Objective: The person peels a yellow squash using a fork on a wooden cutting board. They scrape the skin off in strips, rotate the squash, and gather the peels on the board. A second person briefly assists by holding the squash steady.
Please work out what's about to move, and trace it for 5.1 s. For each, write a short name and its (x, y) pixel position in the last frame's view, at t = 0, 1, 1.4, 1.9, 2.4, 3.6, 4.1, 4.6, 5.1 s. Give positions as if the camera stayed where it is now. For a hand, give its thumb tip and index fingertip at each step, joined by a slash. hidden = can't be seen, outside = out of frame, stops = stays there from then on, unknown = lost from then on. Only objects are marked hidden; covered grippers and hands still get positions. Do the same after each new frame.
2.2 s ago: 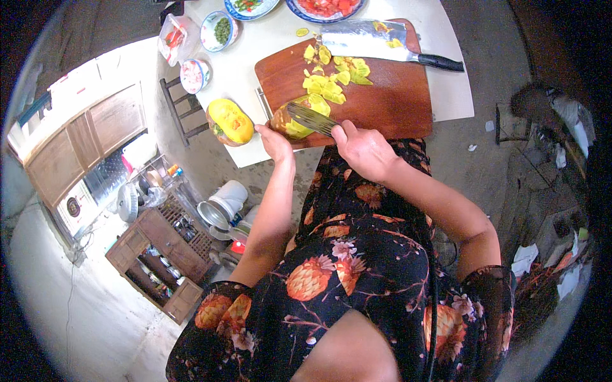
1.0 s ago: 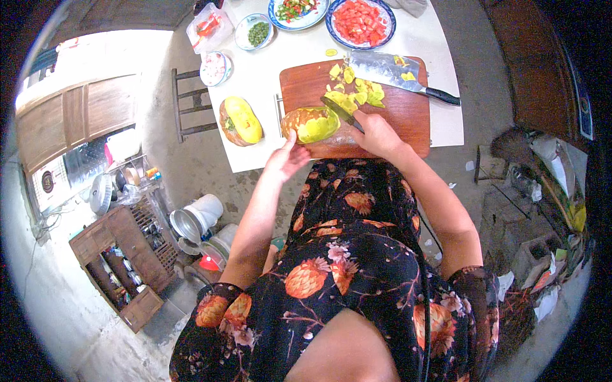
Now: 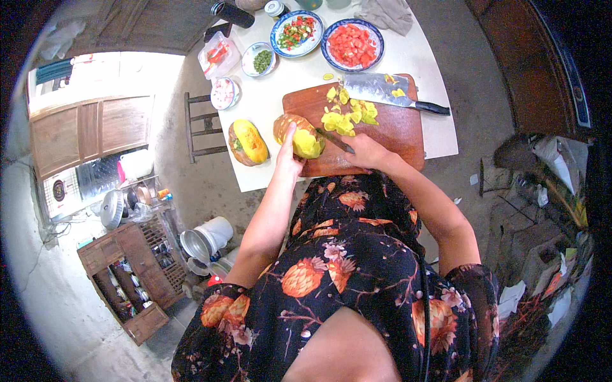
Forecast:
partly peeled yellow squash half: (299, 136) (301, 138) (308, 144) (307, 144) (309, 145) (297, 141) (297, 136) (303, 137) (305, 148)
knife with black patterned blade: (338, 143) (315, 146) (324, 146) (330, 149) (327, 143) hidden (305, 155) (309, 159) (322, 150)
left hand: (293, 124)/(295, 132) (283, 131)/(294, 130) (292, 131)/(303, 135) (290, 131)/(299, 136) (288, 129)/(300, 136) (294, 115)/(304, 131) (275, 128)/(303, 123) (279, 136)/(304, 127) (284, 143)/(306, 133)
right hand: (343, 154)/(343, 144) (339, 169)/(338, 158) (343, 173)/(345, 160) (346, 173)/(351, 164) (332, 157)/(338, 152) (329, 151)/(333, 146) (332, 165)/(330, 157) (337, 162)/(336, 155) (340, 157)/(343, 149)

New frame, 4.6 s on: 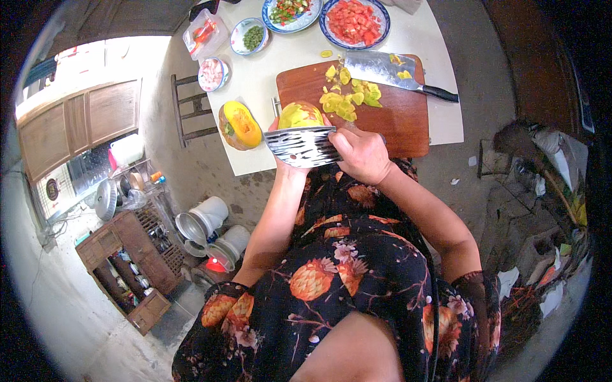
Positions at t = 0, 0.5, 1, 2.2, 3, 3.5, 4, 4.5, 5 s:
partly peeled yellow squash half: (300, 120) (302, 131) (307, 125) (300, 132) (304, 124) (310, 127) (300, 137) (305, 134) (310, 124)
knife with black patterned blade: (308, 147) (322, 135) (319, 144) (309, 124) (316, 164) (323, 158) (317, 134) (314, 118) (314, 145)
left hand: (274, 120)/(301, 110) (279, 126)/(303, 115) (281, 127)/(302, 114) (278, 126)/(296, 114) (283, 120)/(324, 105) (292, 129)/(313, 114) (278, 133)/(297, 118) (281, 132)/(300, 115) (287, 125)/(308, 115)
right hand: (339, 150)/(338, 142) (341, 142)/(345, 134) (344, 149)/(347, 140) (333, 132)/(334, 123) (342, 152)/(338, 146) (345, 148)/(344, 139) (342, 139)/(341, 132) (340, 130)/(341, 121) (343, 146)/(341, 142)

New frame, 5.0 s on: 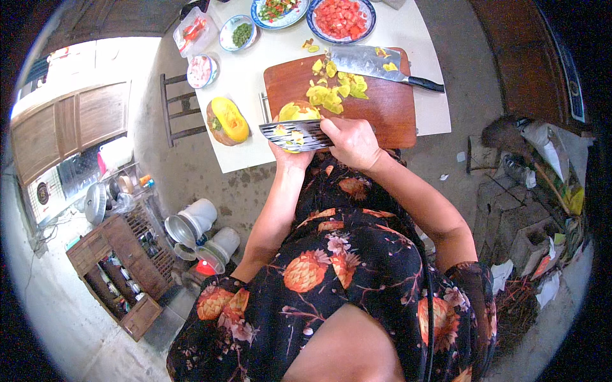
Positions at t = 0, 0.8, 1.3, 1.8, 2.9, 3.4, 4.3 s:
partly peeled yellow squash half: (298, 117) (308, 136) (301, 133) (298, 136) (292, 124) (298, 130) (292, 129)
knife with black patterned blade: (302, 135) (301, 131) (301, 129) (304, 122) hidden (297, 108) (302, 103)
right hand: (331, 136)/(329, 131) (334, 125)/(337, 119) (329, 135)/(328, 129) (329, 128)/(326, 120) (319, 116)/(321, 108) (324, 121)/(323, 112) (318, 121)/(319, 111)

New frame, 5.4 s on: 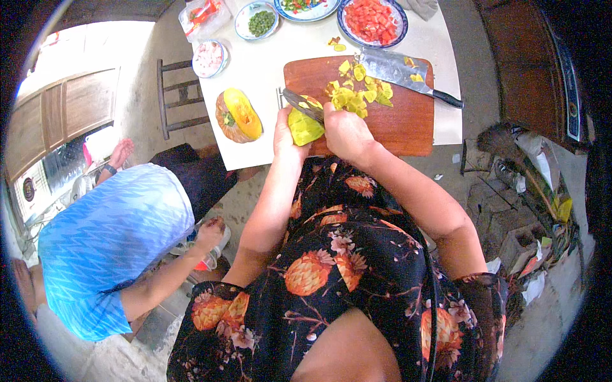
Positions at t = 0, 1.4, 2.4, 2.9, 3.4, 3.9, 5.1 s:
knife with black patterned blade: (308, 108) (322, 105) (323, 115) (324, 121) (314, 109) (311, 103) (312, 122)
left hand: (286, 104)/(299, 101) (294, 109)/(302, 105) (300, 100)/(308, 97) (292, 110)/(307, 107) (290, 107)/(305, 106) (310, 115)/(312, 119) (291, 112)/(309, 116)
right hand: (333, 125)/(333, 117) (341, 122)/(342, 117) (338, 115)/(340, 109) (347, 140)/(349, 131) (338, 125)/(340, 118) (337, 117)/(338, 109) (331, 135)/(339, 128)

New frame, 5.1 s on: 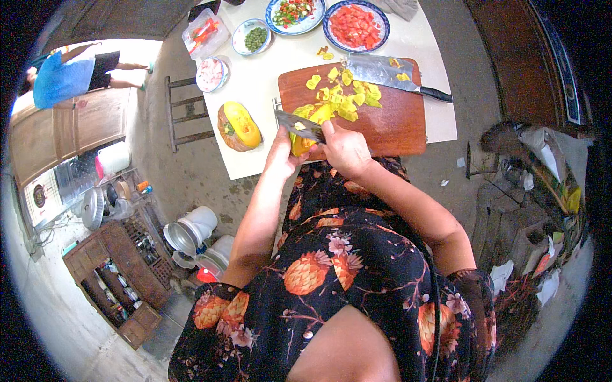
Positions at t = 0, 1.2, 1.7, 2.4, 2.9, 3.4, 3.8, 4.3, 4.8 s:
partly peeled yellow squash half: (308, 131) (303, 126) (302, 127) (302, 132) (306, 135) (287, 120) (288, 119) (286, 120) (292, 121)
knife with black patterned blade: (305, 128) (302, 129) (301, 116) (311, 124) (314, 123) (322, 113) (310, 125) (312, 125) (311, 112)
left hand: (286, 120)/(304, 124) (300, 141)/(282, 123) (304, 141)/(282, 121) (302, 154)/(283, 124) (303, 155)/(288, 126) (275, 125)/(272, 104) (277, 119)/(280, 103) stops
right hand: (323, 139)/(331, 131) (326, 144)/(326, 135) (322, 130)/(325, 125) (336, 139)/(336, 131) (337, 138)/(337, 131) (336, 125)/(340, 119) (335, 140)/(334, 133) (333, 144)/(334, 137) (330, 130)/(330, 122)

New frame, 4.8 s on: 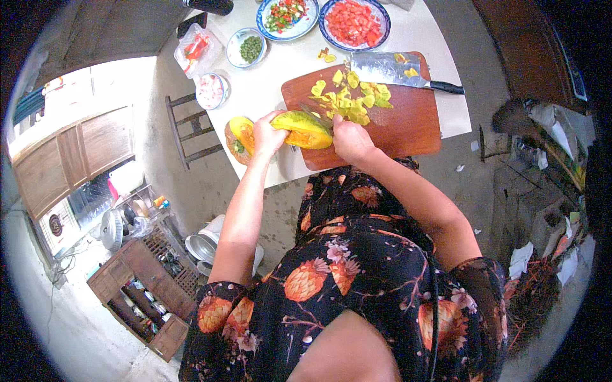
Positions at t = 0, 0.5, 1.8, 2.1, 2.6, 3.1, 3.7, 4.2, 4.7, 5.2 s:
partly peeled yellow squash half: (301, 130) (302, 131) (292, 125) (306, 128) (314, 144) (312, 143) (320, 142) (325, 142) (326, 141) (324, 137)
knife with black patterned blade: (320, 120) (316, 125) (334, 117) (326, 113) (326, 126) (332, 133) (324, 141) (331, 147) (325, 139) (323, 135)
left hand: (286, 129)/(286, 114) (288, 127)/(287, 114) (286, 133)/(280, 116) (305, 139)/(284, 115) (310, 146)/(313, 138) (328, 147)/(314, 134) (330, 134)/(310, 133) (328, 136)/(326, 133) (346, 144)/(330, 135) (343, 137)/(327, 128)
right hand: (342, 137)/(341, 129) (338, 143)/(338, 133) (343, 119)/(348, 129) (338, 125)/(345, 130) (339, 139)/(345, 134) (350, 149)/(352, 136) (350, 157)/(350, 147) (357, 168)/(356, 155) (352, 157)/(351, 148) (350, 146)/(348, 139)

